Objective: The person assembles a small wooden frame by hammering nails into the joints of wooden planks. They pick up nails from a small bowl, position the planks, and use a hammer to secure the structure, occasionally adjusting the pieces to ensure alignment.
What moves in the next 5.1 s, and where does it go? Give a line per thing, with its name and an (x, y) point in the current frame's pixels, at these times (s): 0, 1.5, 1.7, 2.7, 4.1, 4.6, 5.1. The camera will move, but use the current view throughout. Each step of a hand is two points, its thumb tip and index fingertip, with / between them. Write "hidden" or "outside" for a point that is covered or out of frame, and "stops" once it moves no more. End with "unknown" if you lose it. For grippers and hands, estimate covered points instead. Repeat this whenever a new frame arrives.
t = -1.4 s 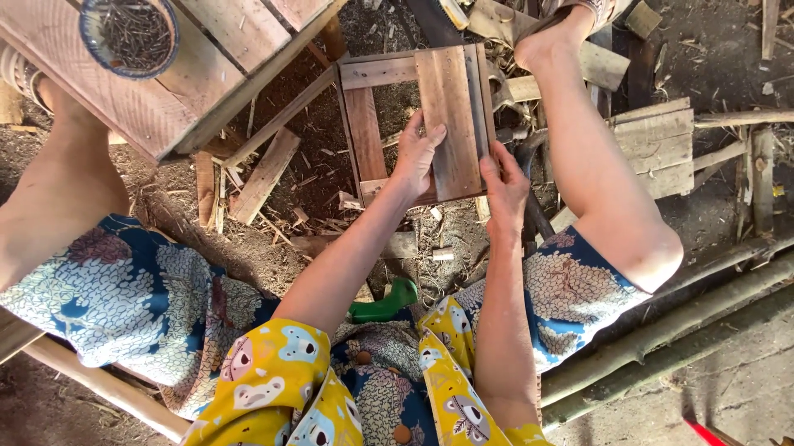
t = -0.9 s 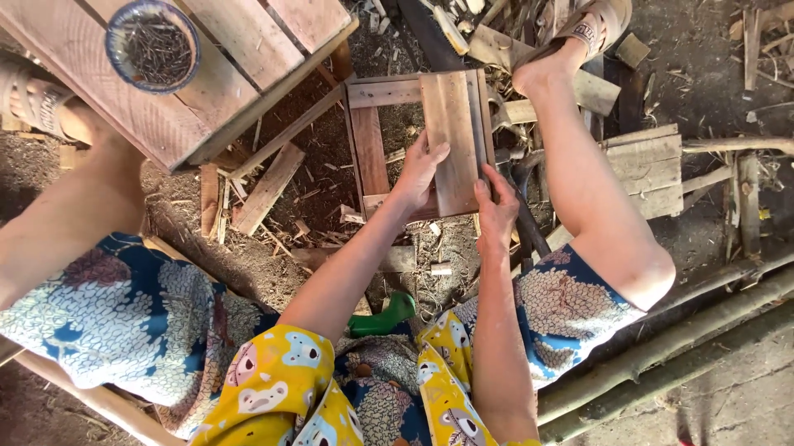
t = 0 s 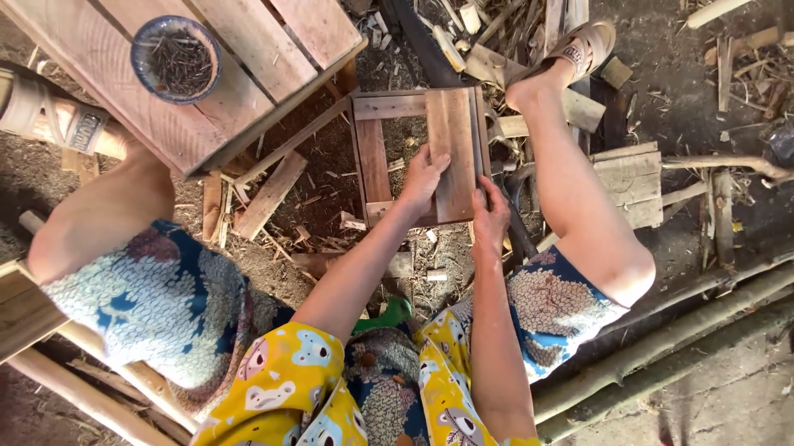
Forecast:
short flat wooden plank: (452, 155) (376, 173) (375, 175) (359, 178) (368, 176) (440, 164) (441, 160)
left hand: (448, 154)/(443, 142) (367, 177)/(365, 166) (368, 178)/(366, 167) (345, 164)/(353, 166) (358, 180)/(362, 175) (426, 163)/(428, 160) (429, 162)/(431, 158)
right hand: (471, 192)/(480, 177) (481, 192)/(479, 179) (485, 194)/(485, 181) (479, 169)/(477, 179) (523, 186)/(536, 174) (523, 186)/(529, 174) (525, 185)/(529, 174)

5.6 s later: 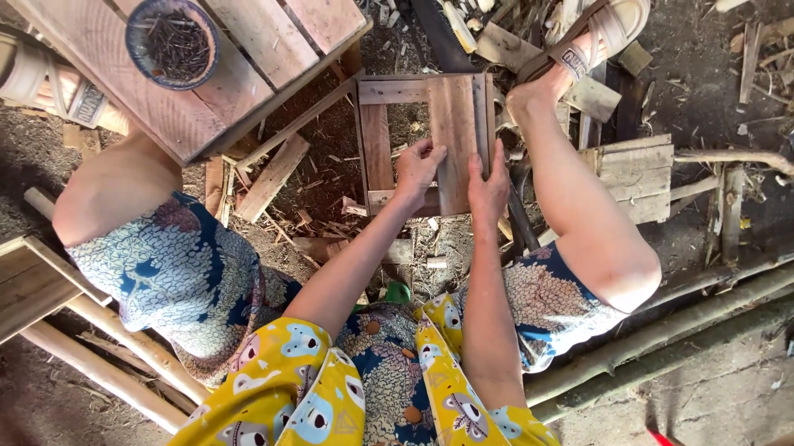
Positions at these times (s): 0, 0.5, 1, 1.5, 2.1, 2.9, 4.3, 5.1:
short flat wooden plank: (454, 145) (457, 140) (463, 142) (456, 142) (466, 143) (465, 133) (410, 115) (453, 121)
left hand: (448, 145)/(447, 139) (449, 130)/(445, 122) (441, 73)/(427, 72) (434, 80)/(436, 73) (420, 110)/(429, 73) (443, 147)/(440, 162) (408, 155)/(412, 139) (430, 192)/(430, 163)
right hand: (472, 153)/(497, 140) (473, 157)/(492, 142) (475, 159)/(492, 148) (468, 159)/(490, 146) (474, 158)/(488, 151) (477, 149)/(492, 143) (509, 157)/(509, 143) (464, 150)/(474, 132)

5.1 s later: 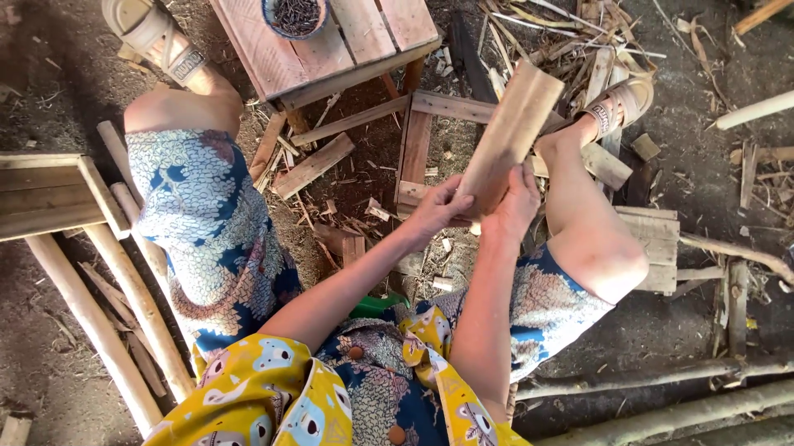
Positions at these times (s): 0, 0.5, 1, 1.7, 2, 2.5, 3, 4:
short flat wooden plank: (509, 139) (375, 20) (374, 12) hidden hidden hidden outside outside
square wooden stool frame: (455, 159) (455, 159) (455, 159) (455, 159) (455, 159) (469, 146) (483, 137) (484, 141)
left hand: (476, 195)/(480, 171) (372, 22)/(368, 10) (363, 26)/(364, 22) (367, 58)/(336, 28) (403, 142)/(390, 134) (433, 142)/(413, 127) (456, 123)/(437, 105) (478, 141)/(461, 104)
right hand: (513, 165)/(523, 155) (534, 166)/(538, 152) (556, 171)/(560, 160) (578, 182)/(585, 173) (554, 182)/(567, 178) (501, 185)/(519, 183) (511, 189)/(526, 188) (509, 192)/(517, 195)

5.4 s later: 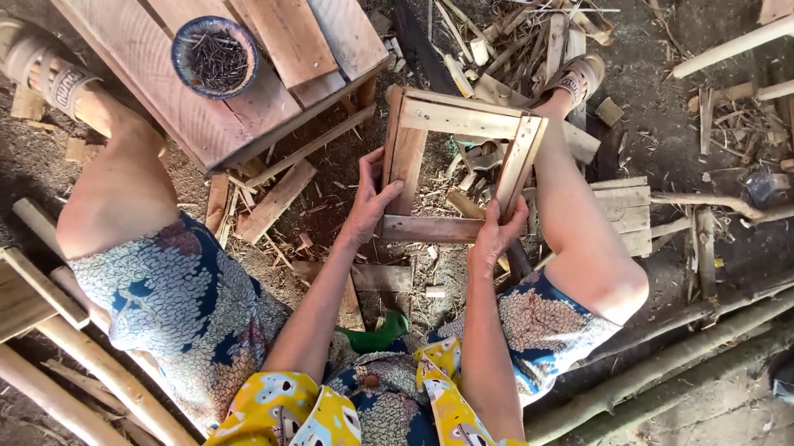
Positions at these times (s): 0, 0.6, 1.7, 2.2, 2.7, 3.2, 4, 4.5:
square wooden stool frame: (457, 166) (448, 167) (425, 172) (419, 170) (424, 160) (429, 162) (424, 166) (421, 164)
left hand: (405, 182)/(386, 149) (398, 180)/(379, 150) (344, 161)/(351, 174) (356, 214)/(338, 193) (356, 197)/(351, 190) (360, 200)/(357, 191) (360, 195)/(358, 187) (353, 183)/(353, 183)
right hand: (490, 198)/(512, 192) (482, 198)/(506, 195) (468, 187)/(479, 193) (467, 178)/(478, 182) (465, 171)/(477, 178) (474, 174)/(486, 181) (448, 185)/(474, 184) (450, 190)/(475, 185)

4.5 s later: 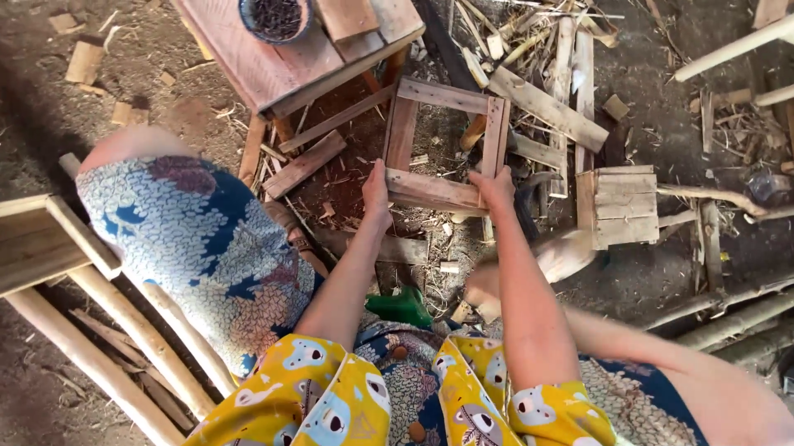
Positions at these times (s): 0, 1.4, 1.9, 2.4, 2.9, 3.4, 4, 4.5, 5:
square wooden stool frame: (445, 146) (447, 143) (451, 142) (446, 141) (443, 138) (440, 145) (438, 142) (446, 150) (496, 138)
left hand: (383, 159)/(380, 163) (388, 158)/(376, 159) (468, 170)/(460, 169) (460, 168)/(451, 180) (456, 168)/(450, 181) (454, 168)/(448, 179) (455, 170)/(449, 181) (419, 135)/(383, 121) (435, 128)/(428, 133)
right hand: (472, 174)/(495, 171) (500, 160)/(489, 170) (490, 161)/(487, 153) (480, 207)/(479, 181) (470, 147)/(482, 138) (485, 138)/(495, 135) (486, 120)/(501, 124) (471, 176)/(480, 168) (515, 169)/(535, 162)

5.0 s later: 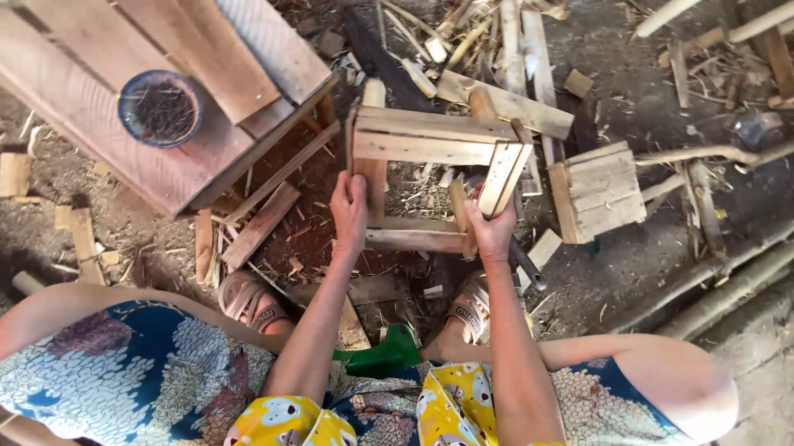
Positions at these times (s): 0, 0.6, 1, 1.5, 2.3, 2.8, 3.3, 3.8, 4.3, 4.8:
square wooden stool frame: (432, 171) (447, 176) (446, 179) (432, 187) (409, 188) (380, 186) (382, 187) (378, 191) (377, 194) (378, 205)
left hand: (362, 178)/(360, 177) (352, 188)/(364, 173) (354, 189)/(363, 177) (353, 180)/(361, 184) (357, 176)/(356, 175) (319, 183)/(321, 189) (316, 184)/(319, 188) (311, 183)/(316, 191) (308, 183)/(312, 196) (311, 197)/(313, 214)
right hand: (460, 201)/(480, 189) (468, 208)/(498, 194) (467, 208)/(493, 198) (455, 205)/(474, 202) (465, 187)/(463, 188) (438, 184)/(447, 183) (432, 182)/(442, 183) (430, 183)/(434, 188) (429, 177)/(434, 196) (481, 129)/(503, 95)

